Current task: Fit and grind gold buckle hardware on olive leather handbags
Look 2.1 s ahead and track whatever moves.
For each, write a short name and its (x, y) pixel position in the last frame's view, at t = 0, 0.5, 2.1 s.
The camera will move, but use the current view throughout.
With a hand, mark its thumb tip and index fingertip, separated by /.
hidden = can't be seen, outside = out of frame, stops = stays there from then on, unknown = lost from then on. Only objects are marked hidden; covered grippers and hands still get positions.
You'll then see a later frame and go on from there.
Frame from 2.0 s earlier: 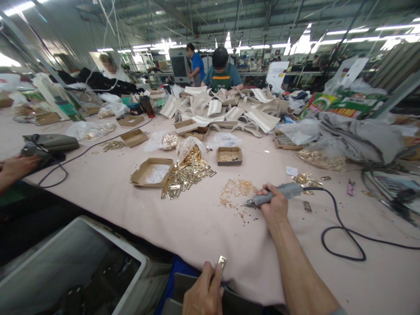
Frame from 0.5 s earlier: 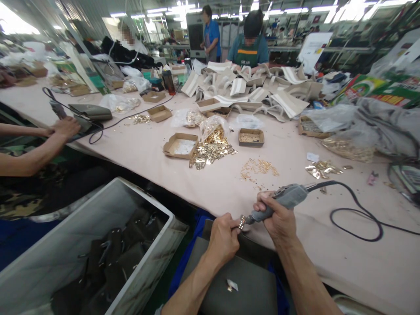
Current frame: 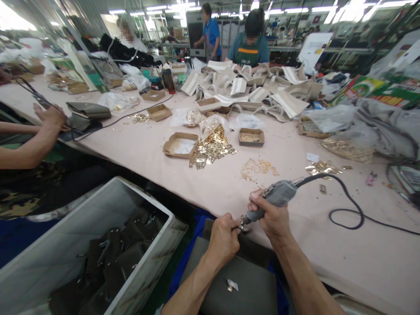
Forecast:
grey corded rotary tool: (270, 202) (244, 201) (346, 220)
olive leather handbag: (233, 278) (233, 280) outside
right hand: (253, 195)/(257, 199) (227, 208)/(232, 209) (335, 212)/(337, 215)

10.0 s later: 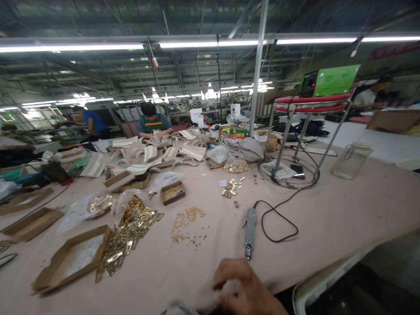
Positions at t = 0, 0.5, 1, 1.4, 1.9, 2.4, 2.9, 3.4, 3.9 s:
gold strap-end clasp: hidden (234, 196) (213, 237) (204, 263) outside outside outside outside outside
right hand: (215, 286)/(216, 282) (236, 207)/(236, 205) (218, 235)/(218, 235) (200, 266)/(204, 257) outside outside outside outside outside

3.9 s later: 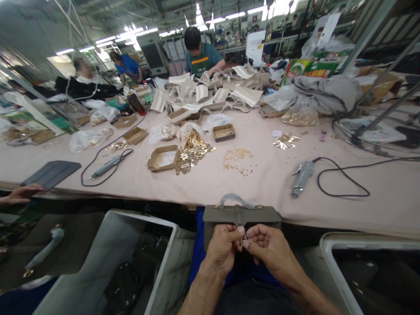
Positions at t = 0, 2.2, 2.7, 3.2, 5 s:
olive leather handbag: (241, 227) (246, 223) (238, 231) (248, 241) (226, 216)
gold strap-end clasp: (243, 239) (238, 239) (239, 209) (238, 201) (227, 198)
left hand: (249, 229)/(243, 238) (240, 223)/(233, 234) (243, 213)/(240, 208) (246, 204)/(246, 211) (226, 203)/(226, 207)

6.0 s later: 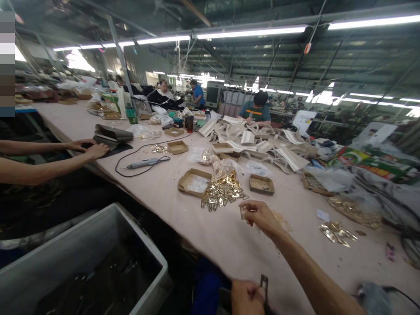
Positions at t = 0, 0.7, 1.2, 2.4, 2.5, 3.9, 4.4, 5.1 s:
grey corded rotary tool: (375, 300) (375, 300) (375, 300) (375, 300) (375, 300) (375, 300) (375, 300) (390, 305)
olive leather handbag: (259, 308) outside outside outside outside outside outside outside
gold strap-end clasp: (264, 283) (268, 291) (269, 287) (271, 289) (271, 289) (276, 297) (273, 290) (274, 285)
gold slotted buckle plate: (243, 211) (267, 289) (268, 285) (271, 289) (271, 289) (276, 297) (273, 290) (274, 285)
left hand: (263, 283)/(260, 292) (271, 294)/(278, 302) (275, 297)/(282, 305) (273, 296)/(283, 304) (272, 296)/(282, 303) (283, 301)/(284, 311) (278, 295)/(281, 306) (277, 290)/(280, 303)
right hand: (242, 210)/(239, 207) (266, 275)/(264, 278) (268, 275)/(266, 277) (274, 282)/(268, 279) (276, 285)/(269, 282) (284, 294)/(274, 293) (349, 268)/(350, 263) (369, 292)/(367, 283)

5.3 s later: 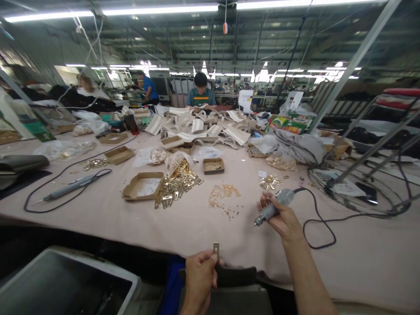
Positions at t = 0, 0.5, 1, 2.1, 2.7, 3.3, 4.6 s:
grey corded rotary tool: (274, 207) (255, 182) (245, 185) (244, 185) (244, 185) (247, 183) (223, 210)
olive leather handbag: (226, 292) (227, 279) (231, 265) (231, 268) (231, 268) (231, 267) (223, 305)
left hand: (218, 252)/(223, 261) (219, 248)/(223, 259) (222, 242)/(223, 257) (221, 243)/(223, 258) (220, 244)/(223, 259) (221, 243)/(224, 259) (217, 249)/(222, 259)
right hand: (270, 198)/(273, 195) (250, 177)/(255, 178) (241, 182)/(247, 182) (240, 182)/(245, 183) (241, 182)/(246, 183) (244, 181)/(249, 182) (228, 209)/(231, 205)

